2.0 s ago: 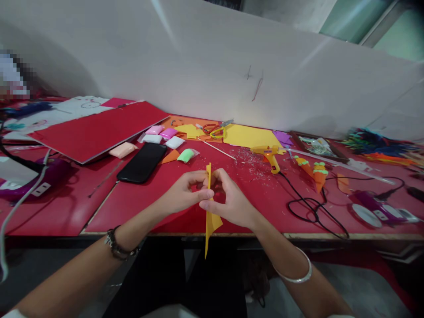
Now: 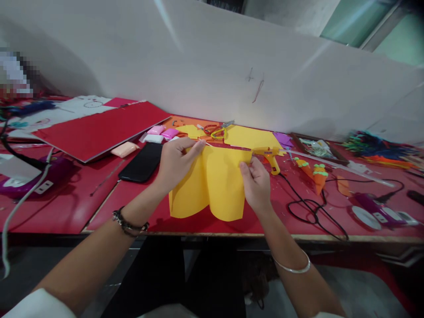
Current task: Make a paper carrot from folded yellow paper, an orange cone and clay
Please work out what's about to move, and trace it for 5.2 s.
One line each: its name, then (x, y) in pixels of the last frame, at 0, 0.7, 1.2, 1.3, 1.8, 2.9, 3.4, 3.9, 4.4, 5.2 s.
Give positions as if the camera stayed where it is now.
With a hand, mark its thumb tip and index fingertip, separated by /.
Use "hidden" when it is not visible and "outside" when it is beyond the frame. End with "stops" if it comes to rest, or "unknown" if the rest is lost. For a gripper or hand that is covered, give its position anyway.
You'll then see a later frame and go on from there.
yellow paper sheet with creases: (208, 181) (208, 184) (215, 183) (219, 180) (232, 189) (232, 204) (230, 201) (224, 201) (219, 201) (219, 199)
yellow paper rectangle: hidden hidden hidden hidden (190, 187) (208, 163) (203, 161) stops
left hand: (202, 143)/(190, 158) (201, 150)/(186, 162) (187, 157)/(182, 147) (187, 172)/(188, 169) (181, 171)/(181, 183) (199, 168)/(204, 169) (212, 210)/(219, 194) (209, 214)/(215, 190) (210, 215)/(215, 190) (214, 213)/(214, 188)
right hand: (241, 163)/(240, 167) (243, 169)/(242, 174) (254, 170)/(251, 174) (256, 170)/(253, 175) (251, 183)/(246, 188) (249, 192)/(248, 181) (247, 202)/(237, 202) (240, 207)/(236, 211) (225, 197)/(226, 201) (223, 192)/(225, 196)

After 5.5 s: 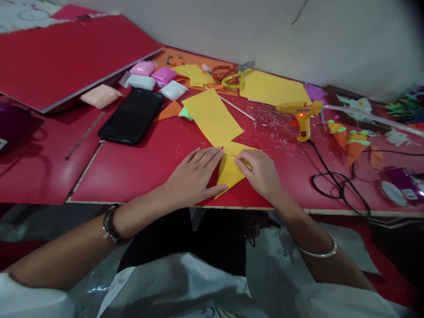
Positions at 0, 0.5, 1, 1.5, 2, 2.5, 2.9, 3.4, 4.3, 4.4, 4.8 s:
yellow paper sheet with creases: (231, 169) (231, 168) (231, 167) (232, 167) (232, 166) (232, 166) (232, 167) (239, 165) (239, 164) (240, 164) (241, 169)
left hand: (227, 186)/(225, 152) (228, 188)/(225, 155) (227, 187)/(228, 162) (226, 187)/(228, 163) (225, 190)/(229, 164) (222, 194)/(230, 169) (219, 196)/(229, 167) (218, 196)/(229, 166) (217, 197)/(229, 167) (216, 197)/(230, 167) (222, 214)/(233, 171)
right hand: (236, 160)/(238, 164) (236, 160)/(237, 163) (236, 159)/(238, 163) (236, 159)/(239, 163) (237, 158)/(240, 163) (237, 158)/(239, 162) (237, 159)/(238, 158) (229, 210)/(219, 192) (273, 169)/(267, 156) (267, 172)/(258, 156) (247, 195)/(244, 173)

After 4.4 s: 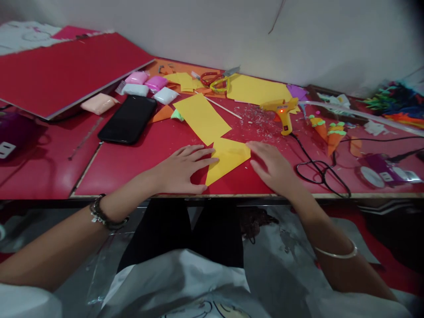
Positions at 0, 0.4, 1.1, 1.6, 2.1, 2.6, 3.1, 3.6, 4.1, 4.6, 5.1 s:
yellow paper sheet with creases: (227, 156) (228, 160) (227, 182) (217, 181) (216, 171) (215, 176) (215, 171) (214, 172) (217, 169) (212, 171) (213, 172)
left hand: (207, 187)/(219, 159) (212, 201)/(220, 162) (216, 197)/(227, 181) (197, 188)/(209, 183) (203, 186)/(201, 184) (195, 188)/(196, 188) (202, 184)/(190, 186) (189, 181)/(182, 185) (199, 192)/(218, 187) (169, 192)/(196, 188) (164, 193)/(193, 188)
right hand: (252, 162)/(244, 149) (235, 183)/(232, 165) (240, 191)/(230, 179) (231, 193)/(219, 185) (222, 184)/(224, 185) (228, 189)/(219, 185) (222, 180)/(225, 179) (222, 176)/(228, 180) (222, 176)/(227, 178) (223, 176)/(230, 180) (236, 181)/(226, 167)

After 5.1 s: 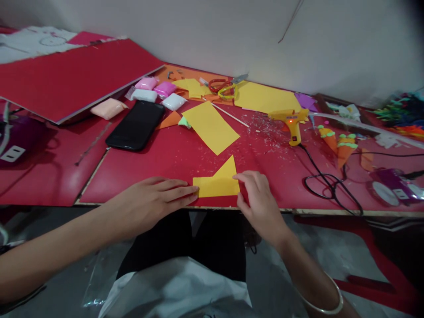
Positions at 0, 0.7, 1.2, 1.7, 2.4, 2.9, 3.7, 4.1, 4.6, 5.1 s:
yellow paper sheet with creases: (219, 183) (219, 182) (220, 182) (217, 184) (229, 151) (231, 140) (225, 140) (227, 143) (224, 145) (223, 144)
left hand: (169, 204)/(198, 200) (171, 207)/(196, 200) (168, 208)/(196, 201) (170, 209)/(196, 200) (236, 136)/(237, 125) (223, 121)/(216, 129) (214, 122)/(216, 129) (223, 119)/(213, 133) (221, 117)/(209, 129) (220, 116)/(207, 128)
right hand: (243, 194)/(233, 179) (237, 209)/(222, 195) (258, 210)/(242, 196) (226, 200)/(222, 172) (254, 145)/(241, 149) (240, 121)/(227, 124) (230, 124)/(228, 119) (234, 121)/(231, 134) (232, 123)/(234, 138) (234, 122)/(238, 138)

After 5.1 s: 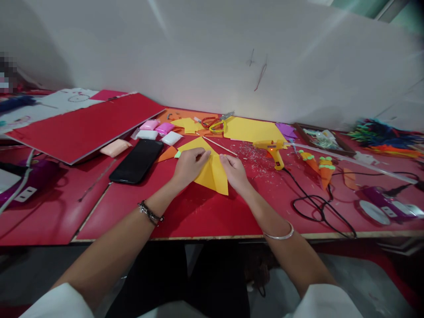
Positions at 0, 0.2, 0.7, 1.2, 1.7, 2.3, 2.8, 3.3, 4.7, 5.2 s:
yellow paper sheet with creases: (213, 174) (213, 173) (212, 171) (211, 165) (210, 154) (208, 157) (208, 157) (200, 150) (199, 140) (209, 168)
left hand: (209, 151)/(199, 162) (208, 151)/(198, 161) (206, 149)/(197, 160) (204, 147)/(197, 158) (205, 146)/(201, 146) (208, 147)/(205, 160) (206, 146)/(205, 162) (207, 147)/(207, 158) (211, 152)/(202, 167) (212, 155)/(210, 158)
right hand: (220, 156)/(226, 168) (219, 156)/(221, 168) (217, 159)/(217, 169) (220, 157)/(222, 168) (233, 149)/(228, 158) (227, 152)/(228, 164) (228, 152)/(230, 164) (222, 155)/(219, 161) (229, 151)/(230, 163) (223, 155)/(222, 165)

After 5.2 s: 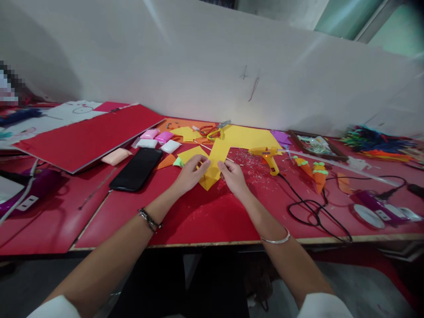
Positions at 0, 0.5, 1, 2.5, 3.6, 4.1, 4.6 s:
yellow paper sheet with creases: (206, 175) (206, 167) (205, 167) (211, 217) (205, 214) stops
narrow yellow paper strip: (218, 157) (192, 137) (188, 133) hidden hidden hidden hidden
left hand: (209, 162)/(208, 165) (192, 140)/(191, 139) (190, 138)/(188, 135) (200, 239)/(205, 233) (191, 214)/(185, 222) (190, 213)/(185, 218) (188, 214)/(189, 208)
right hand: (219, 162)/(219, 171) (208, 178)/(211, 164) (209, 180)/(212, 160) (225, 230)/(218, 229) (215, 208)/(220, 217) stops

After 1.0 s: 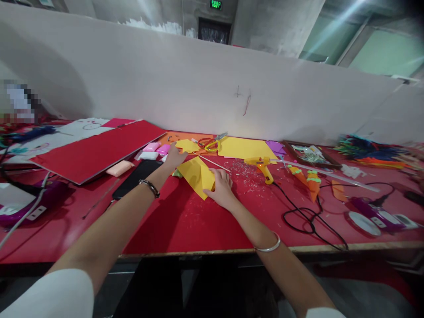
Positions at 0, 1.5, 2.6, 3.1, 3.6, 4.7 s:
yellow paper sheet with creases: (203, 177) (207, 225) (202, 223) (202, 223) (201, 223) (203, 219)
left hand: (189, 150)/(187, 148) (197, 247)/(202, 242) (188, 223)/(183, 231) (187, 222)/(183, 227) (186, 222)/(187, 217) (174, 236)/(192, 218)
right hand: (206, 189)/(209, 170) (221, 239)/(214, 238) (212, 217)/(217, 225) (213, 216)/(217, 224) (212, 215)/(217, 223) (191, 241)/(181, 238)

